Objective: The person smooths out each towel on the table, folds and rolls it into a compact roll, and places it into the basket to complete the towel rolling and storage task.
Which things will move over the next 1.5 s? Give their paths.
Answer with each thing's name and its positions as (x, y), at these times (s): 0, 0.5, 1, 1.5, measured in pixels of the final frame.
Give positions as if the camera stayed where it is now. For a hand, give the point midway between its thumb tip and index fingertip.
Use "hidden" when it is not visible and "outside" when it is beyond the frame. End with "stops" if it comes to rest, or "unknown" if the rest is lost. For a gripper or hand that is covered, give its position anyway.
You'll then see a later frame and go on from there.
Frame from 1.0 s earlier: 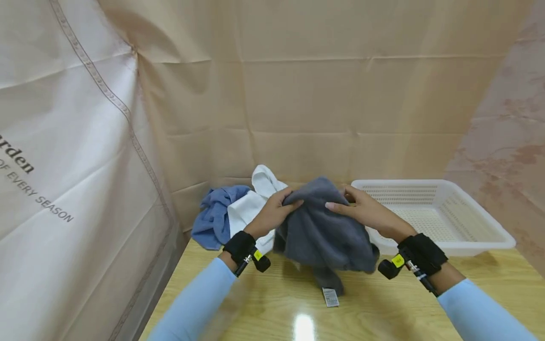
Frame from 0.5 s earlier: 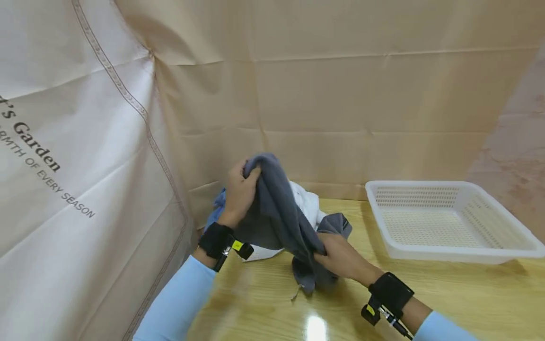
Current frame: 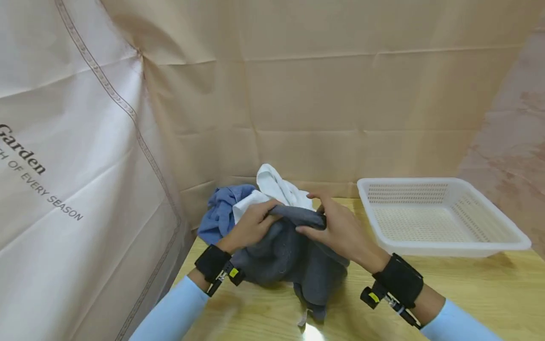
dark grey towel: (291, 251) (308, 253) (295, 266) hidden
right hand: (309, 213) (368, 236) (383, 260) unknown

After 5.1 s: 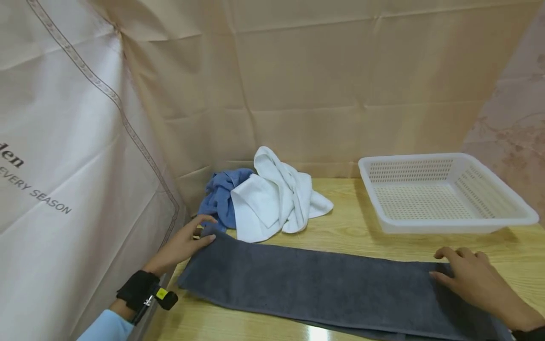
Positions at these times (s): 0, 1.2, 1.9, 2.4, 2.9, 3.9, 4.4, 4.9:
dark grey towel: (332, 290) (356, 282) (341, 292) (339, 276) (346, 268) (342, 257) (342, 256) (340, 251)
left hand: (218, 232) (281, 263) (285, 270) (316, 321) (328, 323) (320, 292) (323, 301) (323, 278)
right hand: (416, 265) (406, 241) (401, 271) (337, 228) (337, 253) (367, 301) (364, 308) (370, 288)

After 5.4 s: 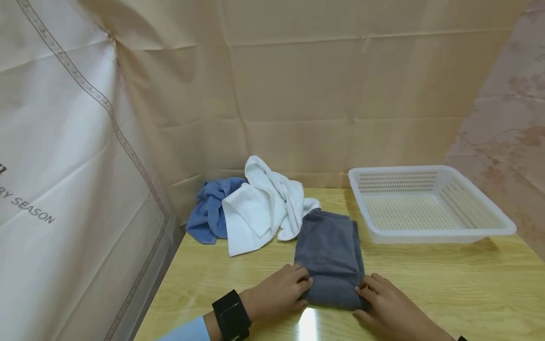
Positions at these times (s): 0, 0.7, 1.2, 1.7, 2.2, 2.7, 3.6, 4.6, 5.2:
dark grey towel: (330, 260) (329, 256) (328, 255) (327, 264) (326, 262) (324, 268) stops
left hand: (312, 294) (310, 269) (309, 279) (310, 270) (307, 279) (308, 264) (310, 263) (309, 262) (312, 270)
right hand: (353, 304) (354, 279) (348, 284) (351, 276) (347, 286) (348, 272) (344, 271) (337, 271) (330, 268)

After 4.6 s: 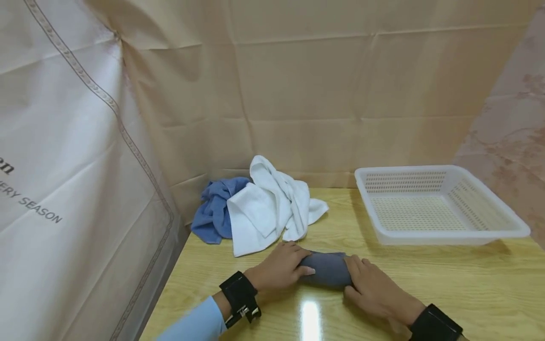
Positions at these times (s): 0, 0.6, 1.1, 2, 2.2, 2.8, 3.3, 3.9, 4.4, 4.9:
dark grey towel: (327, 268) (326, 269) (323, 262) (316, 257) (320, 241) (367, 180) (365, 181) (379, 182) (384, 185) (388, 189)
left hand: (315, 263) (317, 271) (316, 263) (308, 255) (312, 235) (390, 238) (386, 236) stops
right hand: (343, 273) (335, 269) (330, 265) (324, 255) (333, 238) (380, 185) (376, 184) (389, 185) (394, 187) (399, 191)

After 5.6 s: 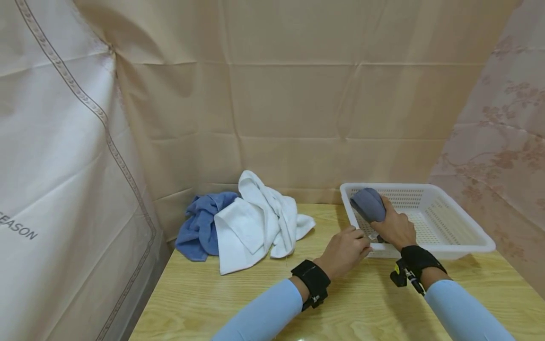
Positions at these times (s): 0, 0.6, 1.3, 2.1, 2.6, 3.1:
dark grey towel: (370, 207) (367, 209) (366, 213) (366, 216) stops
right hand: (379, 210) (376, 213) (375, 216) (376, 219) (369, 215) unknown

